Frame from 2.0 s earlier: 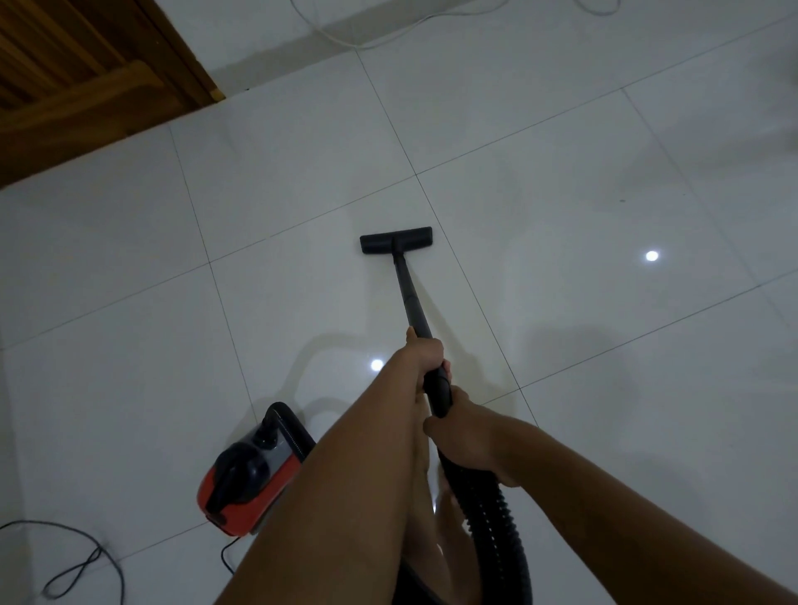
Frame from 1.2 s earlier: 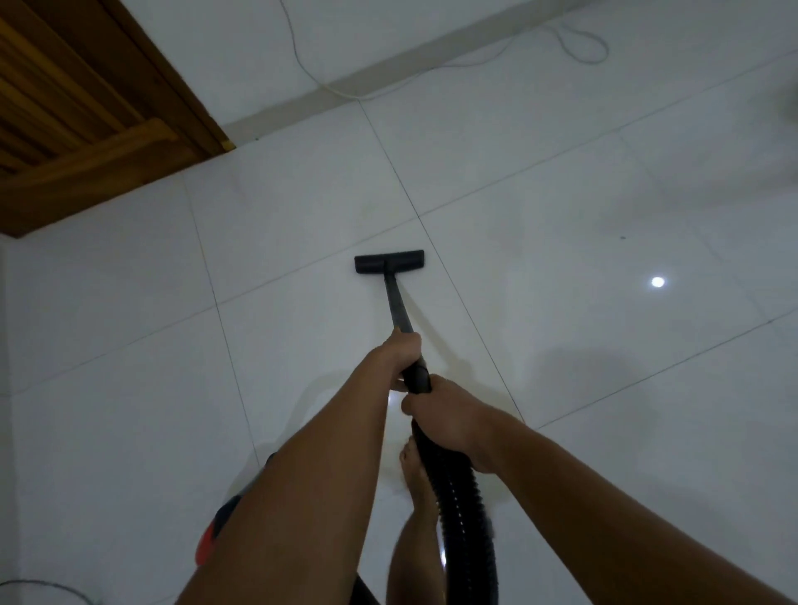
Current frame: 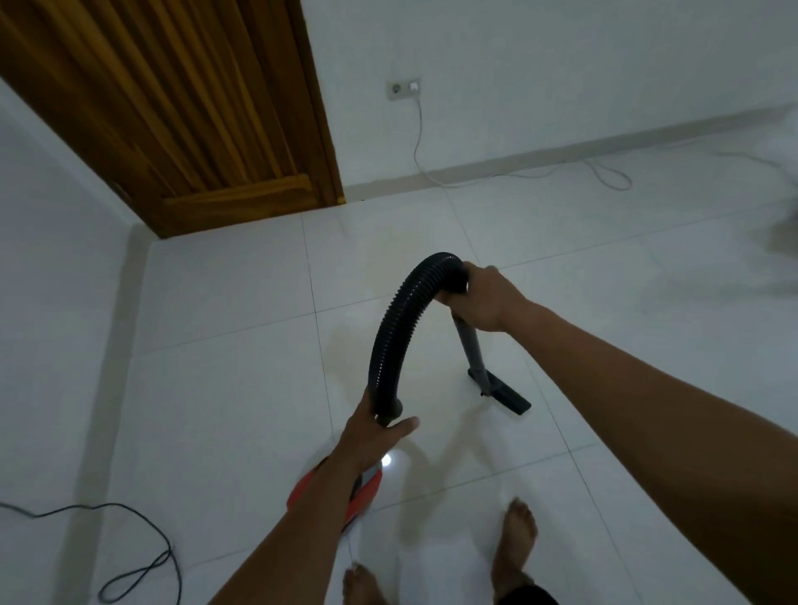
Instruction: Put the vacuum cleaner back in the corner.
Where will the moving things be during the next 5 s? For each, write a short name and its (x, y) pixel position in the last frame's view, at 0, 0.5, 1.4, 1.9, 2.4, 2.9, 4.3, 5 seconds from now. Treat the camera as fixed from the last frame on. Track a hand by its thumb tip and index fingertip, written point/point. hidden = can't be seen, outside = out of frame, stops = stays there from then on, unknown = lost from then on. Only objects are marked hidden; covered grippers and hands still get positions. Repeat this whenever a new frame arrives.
black vacuum wand with hose and floor nozzle: (465, 331) (386, 344) (403, 313) (390, 354) (381, 370) (377, 383) (356, 400) (356, 405)
left hand: (418, 422)/(392, 391) (398, 411)/(375, 375) (412, 369)/(398, 362) (391, 353)/(381, 338) (386, 374)/(380, 365) (365, 427)/(347, 395) (306, 527)/(304, 480) (306, 520)/(301, 479)
right hand: (432, 291)/(449, 280) (385, 303)/(390, 308) (402, 354)/(409, 319) (366, 400)/(377, 383) (367, 423)/(368, 403) (361, 422)/(365, 411) (340, 432)/(348, 421) (340, 427)/(346, 414)

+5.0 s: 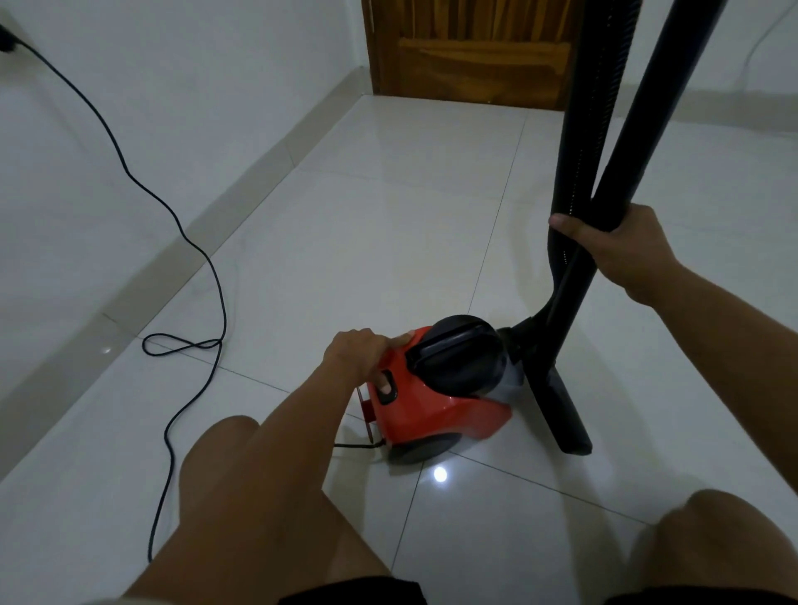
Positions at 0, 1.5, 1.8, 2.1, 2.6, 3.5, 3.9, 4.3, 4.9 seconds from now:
black vacuum wand with hose and floor nozzle: (620, 181) (665, 130) (691, 130) (681, 148) (720, 91) hidden outside outside outside
red and black vacuum cleaner body: (439, 387) (453, 393) (454, 393) (446, 393) (454, 380) outside outside outside outside
left hand: (388, 386)/(409, 328) (496, 337)/(466, 351) (500, 338)/(466, 347) (499, 337)/(467, 349) (507, 324)/(490, 323) outside outside outside outside
right hand: (556, 217)/(569, 214) (576, 231)/(593, 233) (589, 236)/(603, 238) (584, 244)/(601, 246) (600, 200)/(621, 193) unknown

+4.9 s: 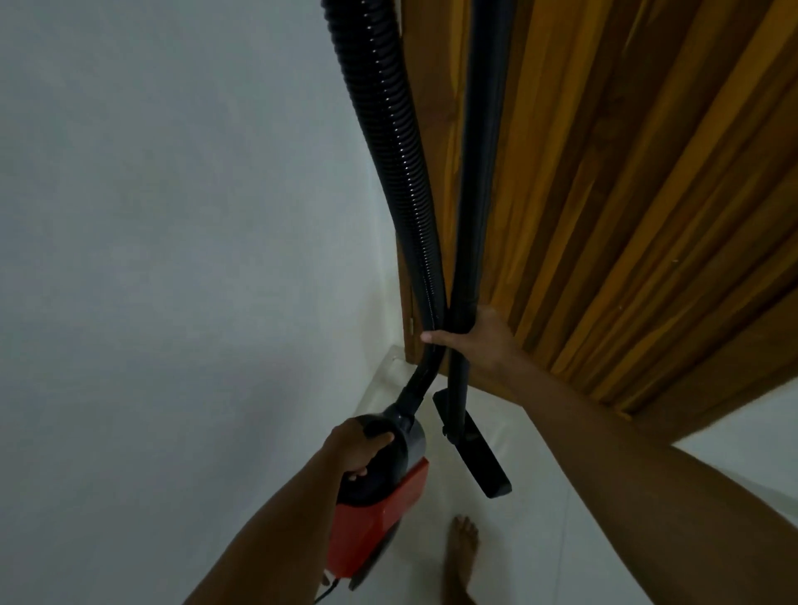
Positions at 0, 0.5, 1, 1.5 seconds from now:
black vacuum wand with hose and floor nozzle: (471, 243) (444, 266) (419, 305) (413, 310)
red and black vacuum cleaner body: (374, 490) (390, 398) (387, 404) (393, 400)
left hand: (389, 434)/(372, 432) (399, 369)/(388, 384) (392, 382)/(385, 394) (397, 380)/(393, 388)
right hand: (422, 339)/(435, 318) (418, 311)/(419, 300) (399, 327)/(405, 319) (401, 330)/(407, 320)

